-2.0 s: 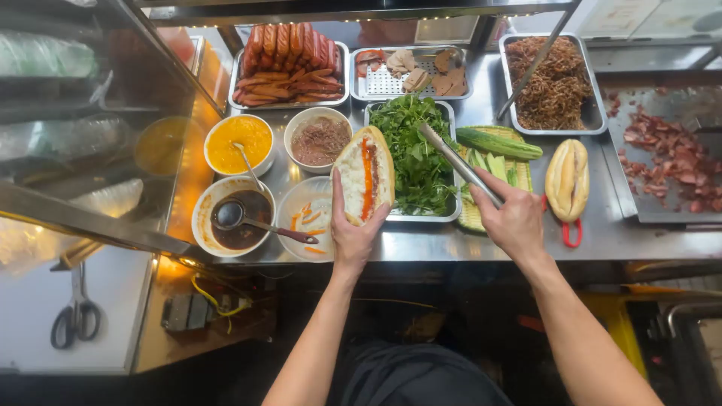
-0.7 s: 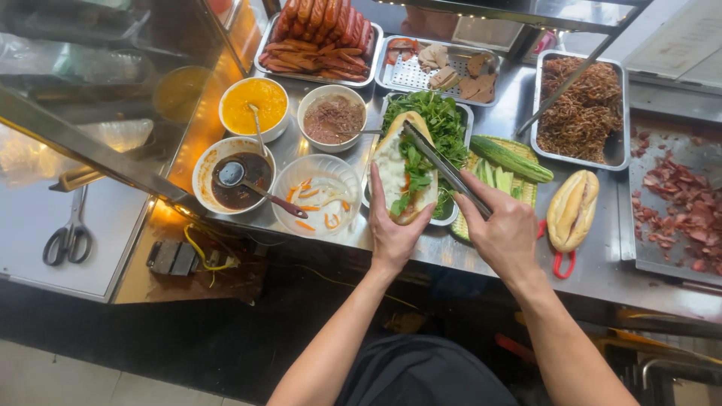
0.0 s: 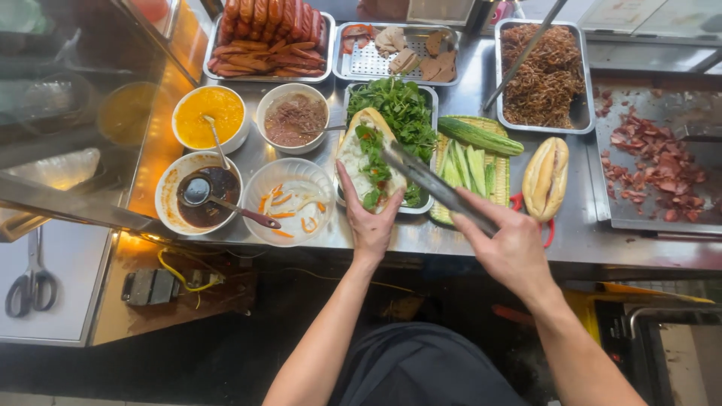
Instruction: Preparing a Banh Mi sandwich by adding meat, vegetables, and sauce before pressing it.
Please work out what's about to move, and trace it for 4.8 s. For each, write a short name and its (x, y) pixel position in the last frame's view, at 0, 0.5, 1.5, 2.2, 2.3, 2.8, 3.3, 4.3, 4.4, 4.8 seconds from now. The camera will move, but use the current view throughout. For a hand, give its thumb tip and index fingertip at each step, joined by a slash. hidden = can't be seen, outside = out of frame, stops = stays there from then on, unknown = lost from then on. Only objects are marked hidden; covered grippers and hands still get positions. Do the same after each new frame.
split baguette roll: (370, 158) (393, 162) (396, 148) (373, 99) (374, 96) (370, 82) (337, 78) (299, 84) stops
metal tongs: (440, 189) (498, 185) (429, 192) (448, 68) (456, 67) (415, 67) (424, 63) (369, 35) (370, 35) (375, 44)
bunch of green herbs: (372, 164) (395, 166) (397, 162) (376, 111) (377, 108) (371, 103) (338, 99) (300, 111) stops
cucumber strip: hidden (466, 162) (394, 141) (370, 96) (373, 92) (374, 90) (341, 88) hidden hidden hidden
rounded brown pork slice: hidden hidden hidden (435, 65) (435, 60) (371, 59) (338, 57) (302, 56) (298, 58) (292, 55)
pale rectangular pork roll slice: hidden hidden hidden hidden hidden (403, 27) (396, 52) (304, 78) stops
red-edged pork slice: hidden hidden hidden hidden hidden hidden hidden (348, 38) (347, 36) (318, 39)
left hand: (404, 191)/(335, 159) (419, 193)/(358, 155) (418, 196)/(370, 141) (399, 123)/(345, 96) (397, 119)/(344, 93) (397, 109)/(340, 78) (364, 109)/(310, 77) (331, 110)/(271, 84) (328, 110)/(268, 85) (328, 111)/(264, 85)
right hand: (451, 219)/(455, 188) (506, 206)/(511, 191) (438, 220)/(444, 201) (459, 88)/(465, 78) (465, 88)/(467, 78) (443, 77)/(444, 58) (431, 84)/(433, 74) (379, 50)/(375, 38) (380, 49)/(377, 41) (412, 55)/(406, 43)

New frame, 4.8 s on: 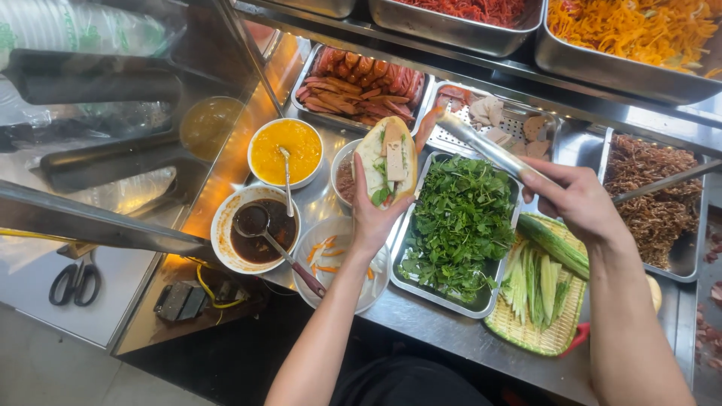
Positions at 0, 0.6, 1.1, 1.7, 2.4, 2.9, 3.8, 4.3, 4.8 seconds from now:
split baguette roll: (387, 161) (332, 171) (317, 164) (412, 191) outside outside outside outside outside
metal tongs: (487, 148) (417, 122) (404, 153) (438, 234) outside outside outside outside outside
bunch of green herbs: (381, 192) (331, 210) (314, 204) hidden hidden hidden hidden hidden hidden
rounded brown pork slice: (393, 132) (334, 139) (321, 132) (510, 228) outside outside outside outside outside
pale rectangular pork roll slice: (395, 161) (340, 170) (322, 162) (507, 261) outside outside outside outside outside
red-edged pork slice: (426, 126) (337, 192) (321, 186) (405, 224) (691, 396) outside outside outside (712, 374)
sausage strip: hidden (379, 109) (340, 143) (407, 181) outside outside outside outside outside
left hand: (414, 201)/(355, 154) (370, 208)/(297, 168) (345, 204)/(279, 157) (430, 246)/(382, 182) (709, 379)/(689, 341) outside outside/(715, 323) (718, 390)/(721, 336) (710, 394)/(689, 326)
right hand: (528, 176)/(522, 157) (432, 145)/(428, 126) (429, 180)/(432, 157) (455, 281)/(462, 247) outside outside outside outside outside

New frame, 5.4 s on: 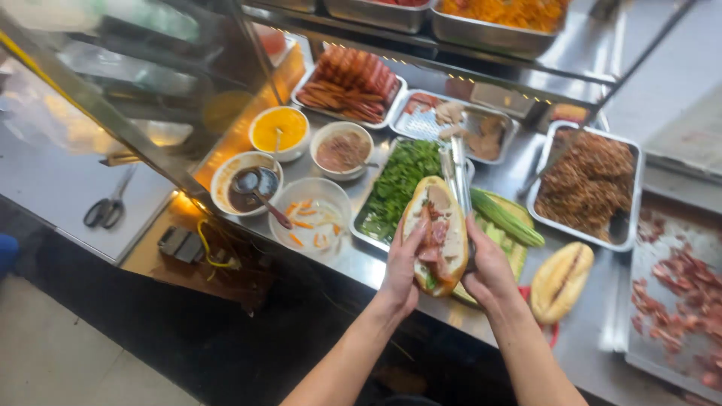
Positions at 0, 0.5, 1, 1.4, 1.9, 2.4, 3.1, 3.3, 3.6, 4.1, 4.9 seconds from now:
split baguette roll: (434, 235) (255, 153) (240, 128) (250, 102) (267, 112) (250, 113) (259, 128) (258, 133) (223, 144) (224, 168) (245, 152)
metal tongs: (456, 175) outside outside outside (283, 110) (294, 142) (275, 112) (264, 122) (305, 191) (292, 196) (265, 157)
pale rectangular pork roll slice: (451, 235) (266, 150) (249, 125) (261, 100) hidden hidden hidden hidden hidden hidden hidden
red-edged pork slice: (432, 259) (253, 171) (239, 145) (252, 121) (271, 130) hidden hidden hidden hidden hidden hidden
sausage strip: (426, 223) (245, 143) (230, 119) (241, 95) hidden hidden hidden hidden hidden hidden hidden
clump of shaved roast meat: (438, 230) (256, 144) (241, 120) (252, 96) (267, 113) hidden hidden hidden hidden hidden hidden
tuft of pale pork floss: hidden hidden outside outside (243, 85) (254, 107) (261, 122) (260, 130) (224, 139) (225, 162) (236, 135)
bunch of pickled carrot and radish: hidden hidden hidden hidden hidden hidden hidden hidden (271, 197) (272, 201) (212, 135)
left hand: (426, 219)/(415, 201) (222, 138)/(260, 132) (211, 115)/(246, 111) (217, 91)/(256, 88) (237, 104)/(269, 99) (243, 117)/(257, 104) (242, 138)/(263, 126) (241, 147)/(260, 141) (206, 157)/(221, 141) (200, 174)/(217, 163) (216, 156)/(241, 143)
right hand: (466, 213)/(448, 212) outside outside outside (293, 134)/(305, 114) (303, 164)/(316, 145) (282, 139)/(300, 116) (273, 154)/(290, 126) (312, 206)/(326, 190) (315, 207)/(311, 194) (277, 177)/(292, 159)

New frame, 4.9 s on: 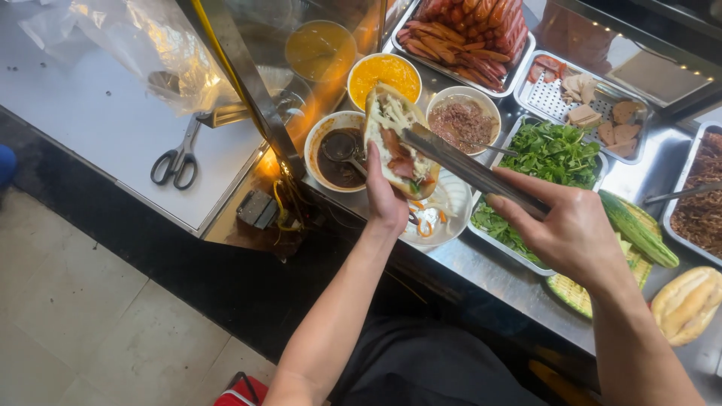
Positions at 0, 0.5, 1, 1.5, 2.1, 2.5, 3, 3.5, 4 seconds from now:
split baguette roll: (402, 141) (385, 137) (365, 148) (385, 144) (395, 136) (344, 148) (316, 181) (305, 210) (327, 197)
metal tongs: (472, 171) (498, 173) (451, 212) (440, 164) (425, 153) (457, 204) (454, 217) (440, 220) (440, 220)
sauce ladle with dark red handle: (357, 165) (357, 165) (357, 165) (357, 165) (357, 165) (357, 165) (380, 199) (376, 157) (398, 135)
tuft of pale pork floss: (393, 115) (378, 114) (360, 126) hidden hidden hidden hidden hidden hidden
bunch of pickled carrot and radish: (406, 133) (384, 131) (365, 142) (376, 129) (392, 129) (341, 142) (309, 176) (297, 206) (322, 191)
left hand: (371, 144)/(388, 123) (352, 139)/(372, 117) (326, 139)/(353, 129) (347, 133)/(376, 135) (348, 145)/(381, 120) (315, 144)/(334, 130) (327, 229)/(299, 177) (318, 252)/(288, 206) (335, 239)/(296, 183)
right hand: (492, 204)/(494, 174) (520, 214)/(523, 177) (469, 232)/(465, 215) (467, 213)/(470, 179) (443, 193)/(449, 163) (471, 233)/(479, 208) (398, 239)/(409, 186) (419, 155)/(416, 145) (471, 124)/(463, 117)

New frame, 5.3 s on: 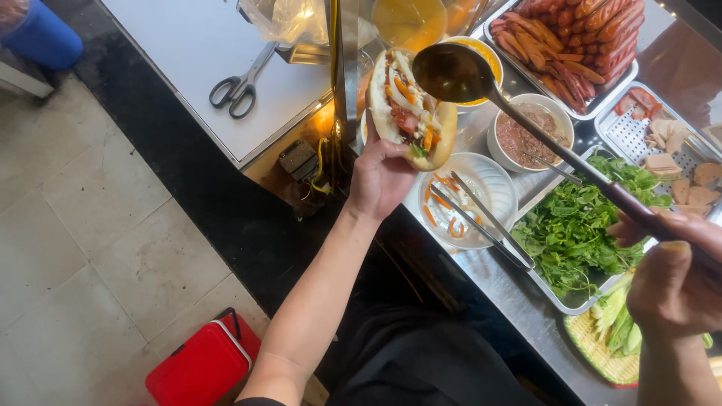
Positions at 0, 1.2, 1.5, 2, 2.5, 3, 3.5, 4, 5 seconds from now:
split baguette roll: (411, 109) (454, 121) (454, 107) (448, 98) (463, 106) (668, 256) outside outside outside
metal tongs: (482, 220) (515, 201) (522, 177) (491, 172) (497, 222) (473, 217) stops
sauce ladle with dark red handle: (553, 147) (405, 144) stops
bunch of pickled carrot and radish: (404, 92) (449, 109) (453, 92) (447, 75) (466, 94) hidden hidden hidden hidden
left hand: (406, 149)/(390, 83) (411, 107)/(450, 101) (416, 108)/(463, 80) (416, 98)/(456, 74) (453, 86)/(470, 89) (671, 268)/(678, 248) outside outside outside
right hand: (676, 245)/(666, 221) (517, 237)/(532, 226) (533, 229)/(557, 192) (503, 213)/(520, 182) (498, 239)/(514, 230) (635, 317)/(720, 306) outside outside outside

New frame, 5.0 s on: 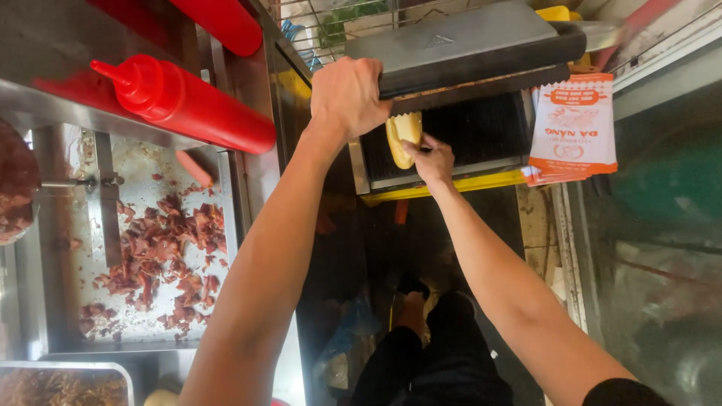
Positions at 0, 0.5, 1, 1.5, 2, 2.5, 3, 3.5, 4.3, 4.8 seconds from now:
split baguette roll: (161, 399) (161, 399) (161, 399) outside outside outside outside outside outside outside
steel sandwich press lid: (451, 51) (440, 90) (396, 131) (396, 131) hidden hidden hidden hidden hidden hidden
left hand: (379, 96)/(368, 98) (401, 193)/(391, 181) (357, 214)/(353, 193) outside outside outside outside outside outside outside
right hand: (403, 141)/(412, 134) (418, 156)/(420, 160) (368, 255)/(380, 263) (203, 389)/(205, 377) outside outside outside outside outside outside

